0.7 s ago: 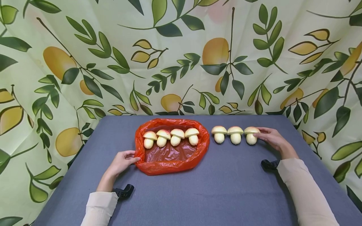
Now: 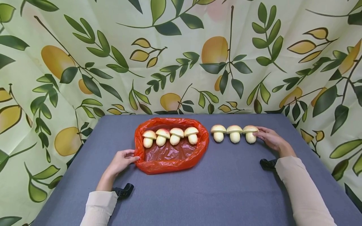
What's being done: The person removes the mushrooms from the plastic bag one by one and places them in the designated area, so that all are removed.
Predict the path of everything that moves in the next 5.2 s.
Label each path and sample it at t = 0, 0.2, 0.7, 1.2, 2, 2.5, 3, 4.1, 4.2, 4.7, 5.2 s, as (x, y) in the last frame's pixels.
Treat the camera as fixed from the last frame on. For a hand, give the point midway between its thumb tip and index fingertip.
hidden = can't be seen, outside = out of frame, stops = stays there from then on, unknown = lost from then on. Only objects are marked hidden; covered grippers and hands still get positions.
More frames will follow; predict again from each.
right hand: (257, 130) (257, 131) (257, 131) (264, 128) (264, 123) (253, 127) (239, 132) (215, 140) (213, 140) (205, 139) (199, 134)

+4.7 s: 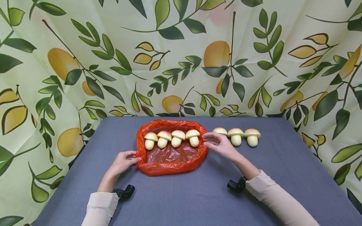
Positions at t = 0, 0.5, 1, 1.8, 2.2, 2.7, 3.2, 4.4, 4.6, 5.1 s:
cream mushroom with reddish cap: (193, 137) (193, 137) (193, 138) (192, 141) (192, 142) (192, 142) (193, 141) (203, 141) (206, 143) (213, 145)
right hand: (206, 141) (200, 136) (196, 134) (197, 136) (195, 138) (196, 138) (196, 137) (209, 138) (212, 139) (219, 141)

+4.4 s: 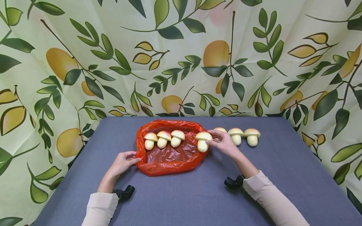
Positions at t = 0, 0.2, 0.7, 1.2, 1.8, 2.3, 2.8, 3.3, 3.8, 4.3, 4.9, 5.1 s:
cream mushroom with reddish cap: (203, 141) (206, 143) (213, 145) (217, 150) (221, 153) stops
right hand: (209, 137) (212, 139) (219, 141) (224, 146) (226, 149) (226, 148) (226, 148) (226, 149) (230, 147) (232, 145) (230, 142) (229, 141)

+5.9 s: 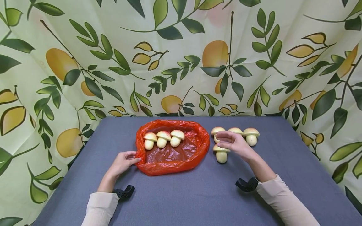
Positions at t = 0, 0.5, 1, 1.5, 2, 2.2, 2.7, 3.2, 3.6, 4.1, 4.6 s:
right hand: (219, 140) (213, 138) (205, 137) (199, 135) (194, 136) (192, 136) (188, 135) (185, 134) (183, 134) (182, 134) (180, 134)

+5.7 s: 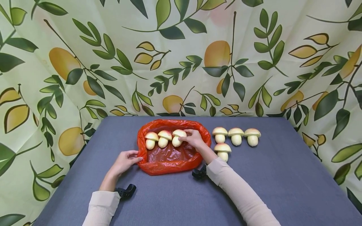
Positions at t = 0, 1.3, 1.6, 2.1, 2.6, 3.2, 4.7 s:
cream mushroom with reddish cap: (178, 137) (180, 143) (183, 148) (194, 153) (202, 152) (219, 153) (242, 151)
right hand: (183, 135) (184, 141) (187, 144) (198, 149) (207, 149) (224, 150) (248, 148)

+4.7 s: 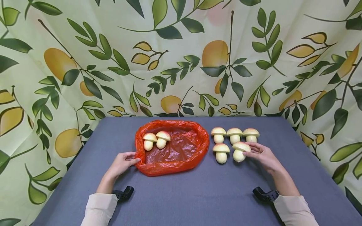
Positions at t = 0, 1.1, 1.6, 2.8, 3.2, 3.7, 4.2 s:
right hand: (246, 149) (244, 149) (245, 149) (248, 148) (251, 145) (243, 145) (225, 148)

